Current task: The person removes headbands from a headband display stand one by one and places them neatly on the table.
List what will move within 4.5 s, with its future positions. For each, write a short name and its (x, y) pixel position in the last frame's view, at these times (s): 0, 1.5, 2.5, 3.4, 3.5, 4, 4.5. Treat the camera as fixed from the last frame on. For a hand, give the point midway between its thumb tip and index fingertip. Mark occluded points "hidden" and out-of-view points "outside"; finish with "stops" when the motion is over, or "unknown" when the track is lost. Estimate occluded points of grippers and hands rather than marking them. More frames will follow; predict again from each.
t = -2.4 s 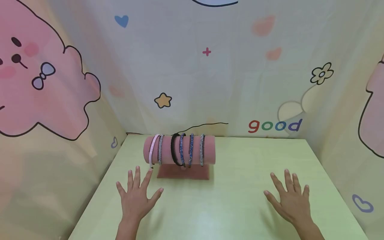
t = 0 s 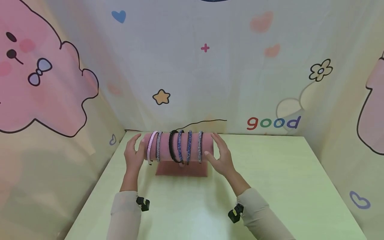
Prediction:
silver rhinestone headband: (200, 146) (200, 146) (202, 145) (204, 144) (205, 143) (209, 143) (217, 145)
left hand: (148, 136) (153, 132) stops
right hand: (211, 142) (198, 137) (201, 143) (202, 142) (203, 142) (206, 141) (216, 144)

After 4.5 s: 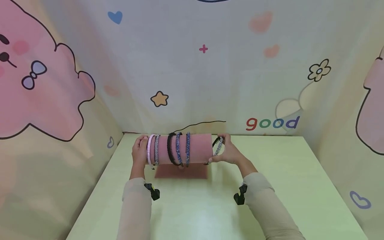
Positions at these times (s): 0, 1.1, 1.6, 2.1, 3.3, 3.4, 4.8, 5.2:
silver rhinestone headband: (217, 147) (223, 160) (229, 165) (229, 170) (232, 170) stops
right hand: (215, 145) (224, 153) (230, 155) (230, 159) (231, 163) (230, 164) (225, 147) (216, 138)

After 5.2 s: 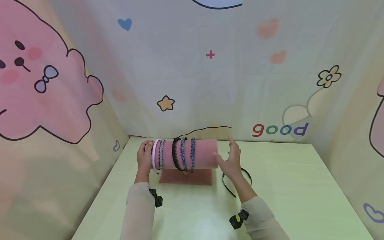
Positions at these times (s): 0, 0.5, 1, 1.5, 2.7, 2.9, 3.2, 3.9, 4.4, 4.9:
blue rhinestone headband: (193, 153) (193, 153) (193, 153) (193, 152) (197, 152) (198, 152) (199, 152) (203, 152) (205, 151) (208, 150)
right hand: (222, 143) (207, 139) (195, 142) (193, 149) (197, 147) (198, 147) (199, 147) (202, 148) (204, 148) (208, 148)

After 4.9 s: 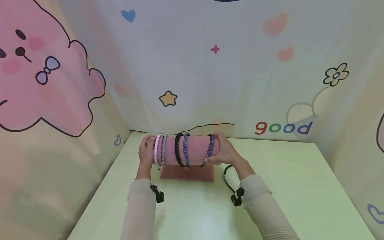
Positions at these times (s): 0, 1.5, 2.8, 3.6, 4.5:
blue rhinestone headband: (211, 147) (218, 149) (240, 169) (248, 177) (269, 182)
right hand: (210, 145) (219, 141) (245, 158) (251, 167) (267, 169)

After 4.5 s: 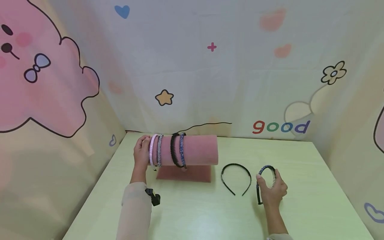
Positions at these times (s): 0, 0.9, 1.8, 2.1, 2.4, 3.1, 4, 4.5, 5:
right hand: (265, 169) (262, 167) (259, 171) (258, 170) (260, 167) (257, 167) (255, 165) (245, 165) (236, 155)

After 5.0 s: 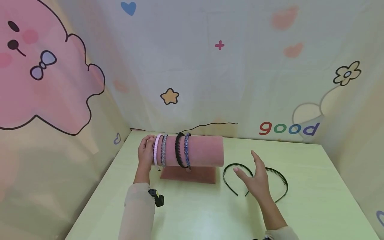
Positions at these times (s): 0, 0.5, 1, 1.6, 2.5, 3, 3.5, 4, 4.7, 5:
blue rhinestone headband: (187, 149) (187, 149) (187, 149) (187, 149) (187, 149) (187, 148) (187, 149) (189, 149) (196, 149) (199, 149)
right hand: (242, 157) (227, 149) (210, 140) (197, 133) (188, 138) (188, 138) (187, 143) (189, 144) (196, 145) (199, 146)

